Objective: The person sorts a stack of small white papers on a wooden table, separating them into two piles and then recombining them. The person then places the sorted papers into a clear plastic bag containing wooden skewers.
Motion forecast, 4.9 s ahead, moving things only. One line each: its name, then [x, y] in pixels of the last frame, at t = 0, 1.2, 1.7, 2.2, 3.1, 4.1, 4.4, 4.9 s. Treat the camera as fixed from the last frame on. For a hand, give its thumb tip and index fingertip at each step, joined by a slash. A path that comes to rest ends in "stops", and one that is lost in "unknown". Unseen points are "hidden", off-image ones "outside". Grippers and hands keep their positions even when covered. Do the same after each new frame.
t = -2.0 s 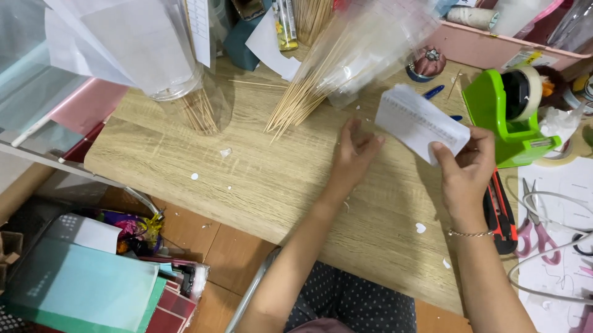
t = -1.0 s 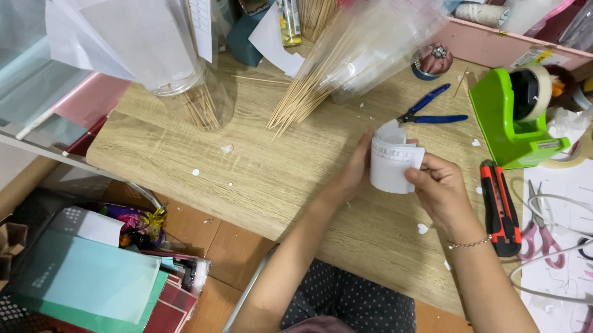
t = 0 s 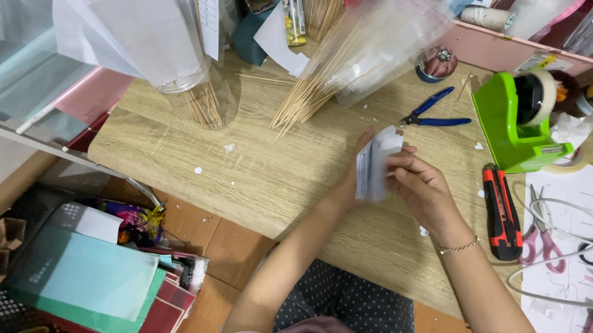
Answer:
stack of small white papers: [376, 164] [406, 160] [404, 159] [406, 159] [399, 157] [395, 152] [407, 145] [422, 149]
left hand: [371, 128]/[404, 132] [412, 150]/[399, 123] [404, 139]/[403, 132] [403, 137]/[403, 130] [403, 143]/[399, 132] [402, 160]/[398, 145] [416, 160]/[398, 122] [405, 154]/[408, 135]
right hand: [399, 171]/[386, 161] [401, 159]/[407, 146] [414, 150]/[401, 142] [431, 141]/[404, 145] [421, 150]/[403, 158] [396, 172]/[397, 148] [407, 157]/[420, 140] [415, 159]/[434, 137]

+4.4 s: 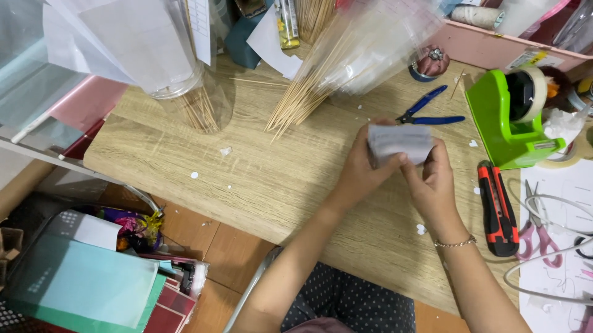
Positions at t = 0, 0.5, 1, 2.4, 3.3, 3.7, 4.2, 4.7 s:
stack of small white papers: [400, 144] [414, 148] [407, 147] [410, 148] [410, 144] [404, 143] [378, 144] [376, 148]
left hand: [409, 159]/[390, 121] [398, 153]/[401, 134] [405, 161]/[396, 136] [387, 157]/[387, 144] [383, 153]/[378, 138] [384, 139]/[380, 134] [397, 150]/[383, 123] [389, 137]/[369, 121]
right hand: [401, 156]/[413, 139] [409, 157]/[426, 135] [421, 160]/[431, 132] [427, 171]/[454, 131] [420, 162]/[464, 110] [428, 149]/[432, 135] [417, 154]/[411, 136] [384, 180]/[389, 154]

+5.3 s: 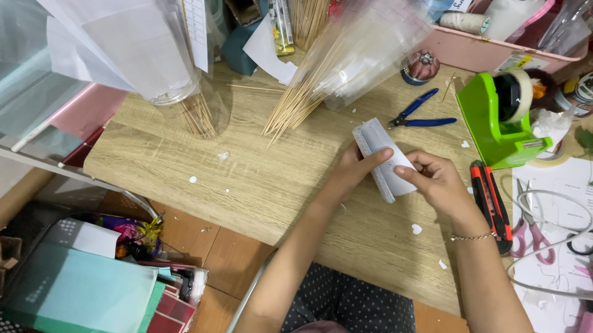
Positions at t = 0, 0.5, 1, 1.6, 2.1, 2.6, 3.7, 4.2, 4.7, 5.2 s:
stack of small white papers: [384, 160] [384, 162] [383, 165] [379, 167] [379, 164] [372, 164] [375, 161] [412, 145] [407, 143] [397, 146]
left hand: [397, 154]/[376, 132] [395, 151]/[380, 134] [396, 153]/[383, 139] [400, 153]/[383, 141] [371, 115]/[369, 135] [390, 144]/[393, 143] [367, 148]/[384, 145] [417, 131]/[400, 102] [431, 122]/[399, 103] [415, 125]/[407, 113]
right hand: [395, 170]/[394, 167] [403, 165]/[396, 165] [395, 176]/[392, 168] [375, 193]/[387, 171] [388, 179]/[385, 168] [393, 171]/[379, 172] [385, 163]/[382, 143] [410, 150]/[416, 133] [415, 148]/[414, 134] [407, 155]/[410, 143]

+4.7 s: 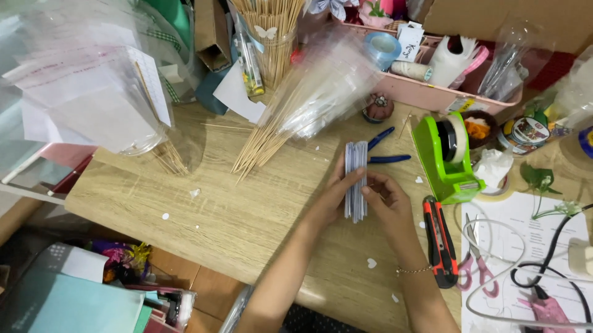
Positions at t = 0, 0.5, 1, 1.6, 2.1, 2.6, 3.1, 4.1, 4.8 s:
left hand: [369, 166]/[351, 142] [359, 167]/[360, 151] [361, 167]/[359, 146] [347, 154]/[363, 162] [349, 153]/[361, 160] [353, 149]/[363, 158] [350, 147]/[357, 156] [355, 154]/[361, 158] [361, 165]/[364, 151]
right hand: [363, 186]/[364, 171] [360, 190]/[364, 178] [364, 193]/[369, 178] [371, 187]/[369, 175] [367, 189]/[386, 169] [381, 181]/[385, 168] [365, 186]/[374, 175] [375, 185]/[373, 180] [369, 186]/[371, 176]

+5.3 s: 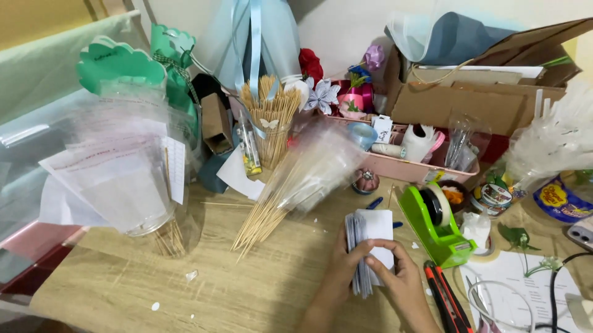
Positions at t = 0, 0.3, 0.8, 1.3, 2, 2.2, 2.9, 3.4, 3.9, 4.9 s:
stack of small white papers: [368, 248] [367, 246] [364, 246] [357, 245] [358, 238] [359, 244] [354, 243] [345, 237] [348, 248] [331, 250]
left hand: [372, 241]/[360, 216] [359, 233]/[359, 221] [348, 226]/[359, 226] [341, 223]/[361, 223] [351, 220]/[351, 213] [357, 226]/[351, 215] [338, 221]/[353, 227] [345, 234]/[343, 221] [360, 238]/[360, 225] [313, 227]/[339, 227]
right hand: [368, 258]/[371, 244] [368, 258]/[373, 239] [357, 273]/[370, 238] [355, 266]/[364, 238] [371, 258]/[366, 227] [369, 260]/[359, 238] [365, 253]/[365, 238] [352, 254]/[354, 235] [350, 260]/[350, 244] [366, 261]/[358, 253]

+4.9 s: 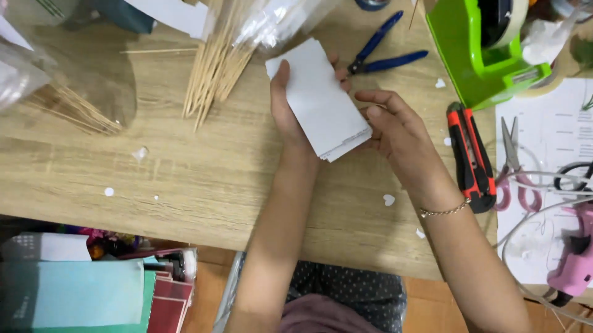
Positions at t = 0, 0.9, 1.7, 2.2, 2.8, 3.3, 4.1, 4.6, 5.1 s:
stack of small white papers: [318, 99] [342, 71] [382, 86] [347, 84] [315, 118] [328, 117] [302, 112] [310, 114] [318, 122]
single white paper slip: hidden hidden hidden hidden hidden hidden [395, 75] [377, 96] [357, 110]
left hand: [286, 64]/[330, 59] [331, 55]/[324, 43] [356, 98]/[361, 80] [407, 97]/[345, 58] [323, 81]/[309, 85] [321, 113]/[334, 100] [302, 96]/[298, 87] [317, 103]/[308, 87] [332, 110]/[322, 91]
right hand: [370, 110]/[359, 98] [360, 118]/[378, 98] [373, 107]/[387, 83] [332, 138]/[350, 80] [332, 128]/[357, 100] [362, 112]/[372, 109] [413, 84]/[421, 64] [384, 99]/[394, 76] [344, 110]/[348, 98]

